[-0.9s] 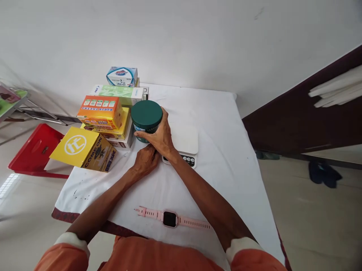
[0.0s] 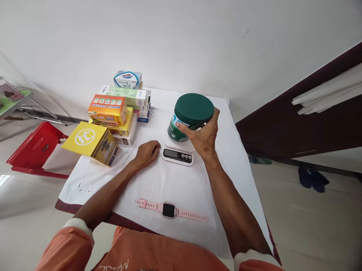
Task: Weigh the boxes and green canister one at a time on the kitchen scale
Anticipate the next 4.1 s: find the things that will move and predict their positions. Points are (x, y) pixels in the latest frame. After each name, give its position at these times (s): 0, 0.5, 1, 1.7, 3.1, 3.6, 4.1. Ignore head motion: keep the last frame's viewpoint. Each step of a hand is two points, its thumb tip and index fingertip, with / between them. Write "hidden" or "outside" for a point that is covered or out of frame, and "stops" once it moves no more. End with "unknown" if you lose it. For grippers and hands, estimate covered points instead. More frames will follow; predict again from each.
right hand: (176, 124)/(202, 104) (179, 127)/(204, 111) (222, 141)/(216, 142) (208, 145)/(208, 144) (183, 162)/(183, 155) (179, 179)/(180, 165) unknown

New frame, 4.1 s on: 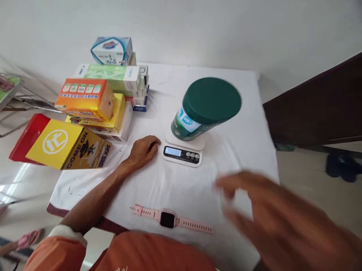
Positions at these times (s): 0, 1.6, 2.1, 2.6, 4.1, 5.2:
dark green canister: (202, 110) hidden hidden (238, 84) stops
pink smartwatch: (167, 220) (167, 220) (151, 204) (130, 185) (174, 231) (174, 219)
orange soap pack: (86, 99) (86, 99) (86, 99) (86, 99) (184, 113) (191, 127)
left hand: (154, 147)/(160, 146) (159, 153)/(162, 148) (150, 207)/(155, 186) (132, 201)/(134, 190) (158, 200)/(198, 227) (179, 239)/(178, 211)

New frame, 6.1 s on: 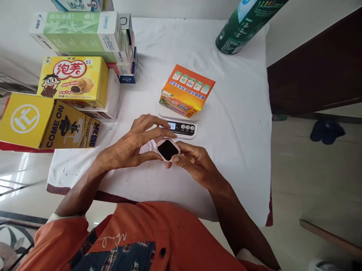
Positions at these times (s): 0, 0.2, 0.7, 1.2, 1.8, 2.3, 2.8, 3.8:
pink smartwatch: (168, 150) (167, 150) (148, 168) (147, 164) (149, 156) (149, 170) (145, 162) hidden
orange soap pack: (187, 92) (187, 92) (187, 92) (187, 92) (187, 92) (187, 92) (184, 93) (190, 28)
left hand: (168, 165)/(173, 138) (147, 154)/(151, 132) (135, 149)/(142, 153) (138, 149)/(140, 150) (132, 155)/(159, 149) (110, 172)/(142, 154) (109, 163)/(155, 149) unknown
right hand: (170, 157)/(168, 163) (164, 160)/(160, 161) (163, 159)/(143, 180) (153, 153)/(141, 169) (156, 150)/(139, 158) (171, 186)/(143, 184) (168, 106)/(196, 60) (183, 38)/(201, 12)

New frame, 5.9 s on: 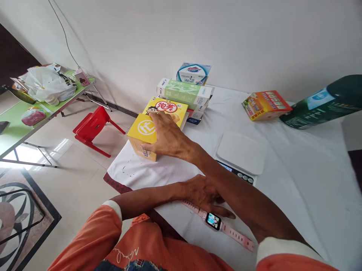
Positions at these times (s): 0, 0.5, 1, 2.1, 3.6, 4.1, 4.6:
pink smartwatch: (213, 221) (213, 221) (213, 221) (213, 221) (213, 221) (213, 221) (219, 214)
tall yellow WATER box: (145, 135) (306, 135) (283, 135) (275, 140) (302, 136) (356, 115) (330, 128)
left hand: (232, 221)/(220, 207) (228, 205)/(219, 203) (228, 204)/(220, 204) (211, 223)/(216, 219) (204, 221)/(217, 223) (211, 221)/(222, 220) (214, 216)/(222, 212)
right hand: (143, 145)/(147, 119) (291, 153)/(328, 108) (270, 154)/(297, 118) (358, 180)/outside (290, 148)/(337, 122) (329, 113)/outside (314, 132)/outside

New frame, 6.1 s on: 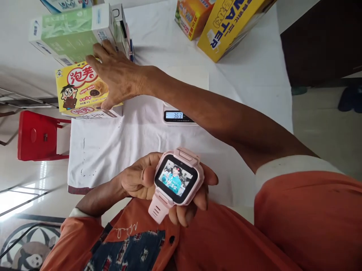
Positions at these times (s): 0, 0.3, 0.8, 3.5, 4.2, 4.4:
pink smartwatch: (178, 178) (177, 180) (189, 166) (179, 167) stops
yellow cream puff snack box: (84, 88) (67, 63) (192, 40) (210, 95) (179, 71) (166, 19)
left hand: (169, 162)/(214, 178) (150, 147)/(184, 156) (184, 174)/(199, 163) (186, 181)/(184, 187) (138, 93)/(146, 103) (141, 95)/(148, 104)
right hand: (108, 107)/(91, 66) (102, 98)/(87, 34) (191, 82)/outside (237, 129)/(330, 32) (182, 89)/(191, 30) (162, 48)/outside

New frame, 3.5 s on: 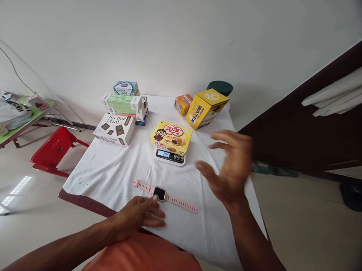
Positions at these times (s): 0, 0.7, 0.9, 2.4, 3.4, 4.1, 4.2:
yellow cream puff snack box: (171, 138) (171, 128) (168, 105) (225, 139) stops
white Super Meal box: (115, 129) (115, 129) (115, 129) (115, 129) (108, 133) (182, 116) (183, 119)
left hand: (159, 197)/(158, 208) (145, 132)/(149, 139) (147, 133)/(150, 140) (151, 142)/(152, 144) (97, 135)/(101, 142) (164, 128)/(160, 106) (164, 130)/(161, 108)
right hand: (183, 156)/(202, 128) (170, 137)/(178, 113) (163, 115)/(177, 95) (134, 139)/(141, 123) (115, 136)/(119, 130) (188, 127)/(202, 112) (187, 130)/(202, 115)

